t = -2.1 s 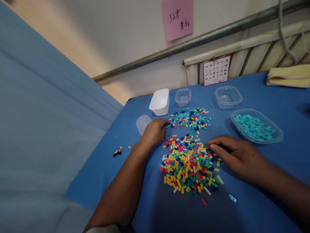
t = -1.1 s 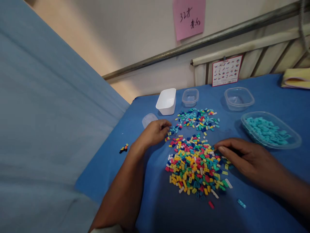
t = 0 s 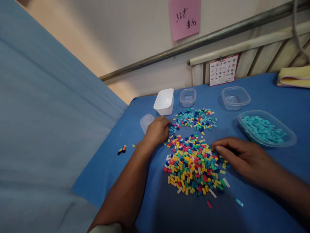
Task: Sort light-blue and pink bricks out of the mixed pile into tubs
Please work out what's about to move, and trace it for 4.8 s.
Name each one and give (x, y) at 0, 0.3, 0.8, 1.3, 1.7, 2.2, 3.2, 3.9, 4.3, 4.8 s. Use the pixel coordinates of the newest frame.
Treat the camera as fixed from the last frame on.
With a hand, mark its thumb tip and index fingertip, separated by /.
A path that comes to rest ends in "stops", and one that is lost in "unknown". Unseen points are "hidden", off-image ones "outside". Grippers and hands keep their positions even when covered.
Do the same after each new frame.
left hand: (168, 126)/(174, 125) (170, 125)/(174, 125) (174, 133)/(178, 126) (173, 133)/(179, 128) (173, 132)/(178, 130) (172, 133)/(176, 130) (170, 134)/(175, 131) (180, 124)/(178, 120) (243, 111)/(245, 105) (252, 107)/(263, 106)
right hand: (217, 150)/(211, 147) (217, 149)/(210, 147) (216, 150)/(210, 147) (216, 150)/(210, 147) (216, 149)/(210, 146) (217, 148)/(211, 148) (217, 147)/(211, 148) (217, 146)/(211, 148) (217, 142)/(213, 145) (217, 141)/(213, 144)

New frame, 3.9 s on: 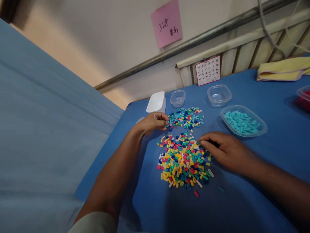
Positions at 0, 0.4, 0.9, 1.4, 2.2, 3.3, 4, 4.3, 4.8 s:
left hand: (170, 126)/(168, 121) (221, 109)/(222, 103) (230, 104)/(240, 103) (168, 121)/(170, 121) (167, 128)/(176, 120) (170, 130)/(180, 127) (173, 130)/(183, 128) (171, 126)/(179, 123) (174, 128)/(181, 126)

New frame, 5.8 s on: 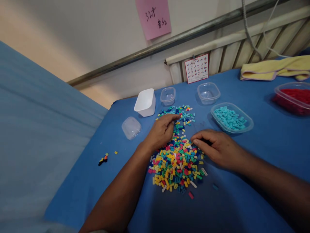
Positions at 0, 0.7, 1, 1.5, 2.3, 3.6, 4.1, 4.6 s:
left hand: (174, 123)/(182, 118) (173, 128)/(184, 126) (175, 130)/(187, 129) (176, 132)/(181, 129) (171, 133)/(172, 134) (205, 102)/(210, 102) (194, 123)/(197, 114) (180, 136)/(178, 118)

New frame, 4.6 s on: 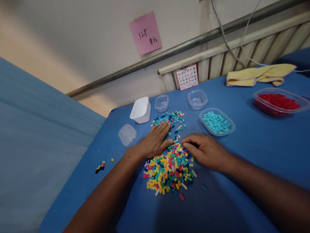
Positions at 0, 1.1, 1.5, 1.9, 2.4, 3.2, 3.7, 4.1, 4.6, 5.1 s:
left hand: (173, 141)/(172, 125) (159, 131)/(164, 127) (155, 132)/(161, 127) (150, 130)/(155, 128) (150, 134)/(154, 133) (155, 137)/(159, 136) (159, 133)/(164, 131) (159, 135)/(162, 134) (160, 133)/(162, 132) (212, 118)/(219, 117)

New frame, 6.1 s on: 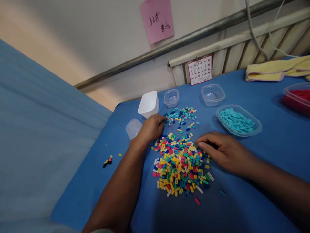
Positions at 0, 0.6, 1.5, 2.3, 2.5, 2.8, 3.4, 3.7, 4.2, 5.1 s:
left hand: (163, 123)/(168, 120) (164, 125)/(168, 122) (170, 125)/(174, 121) (169, 127)/(176, 124) (169, 127)/(177, 124) (168, 127)/(175, 126) (165, 129)/(173, 126) (167, 129)/(174, 128) (167, 130)/(171, 129) (164, 130)/(170, 129)

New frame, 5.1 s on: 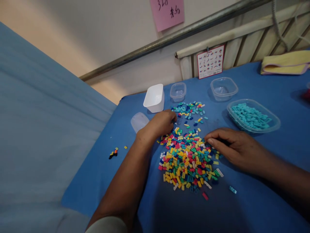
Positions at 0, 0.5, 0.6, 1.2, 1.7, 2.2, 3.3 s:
small pile of mostly blue bricks: (188, 109) (188, 109) (188, 109) (188, 109) (188, 109) (192, 109) (181, 117)
left hand: (169, 124)/(175, 122) (183, 116)/(185, 114) (198, 115)/(199, 114) (252, 108)/(264, 110) (191, 110)/(195, 106) (188, 113)/(185, 104) (179, 146)/(176, 127)
right hand: (209, 141)/(204, 143) (208, 138)/(203, 141) (208, 137)/(204, 139) (208, 135)/(206, 140) (208, 136)/(204, 140) (208, 138)/(203, 141) (209, 142)/(205, 142)

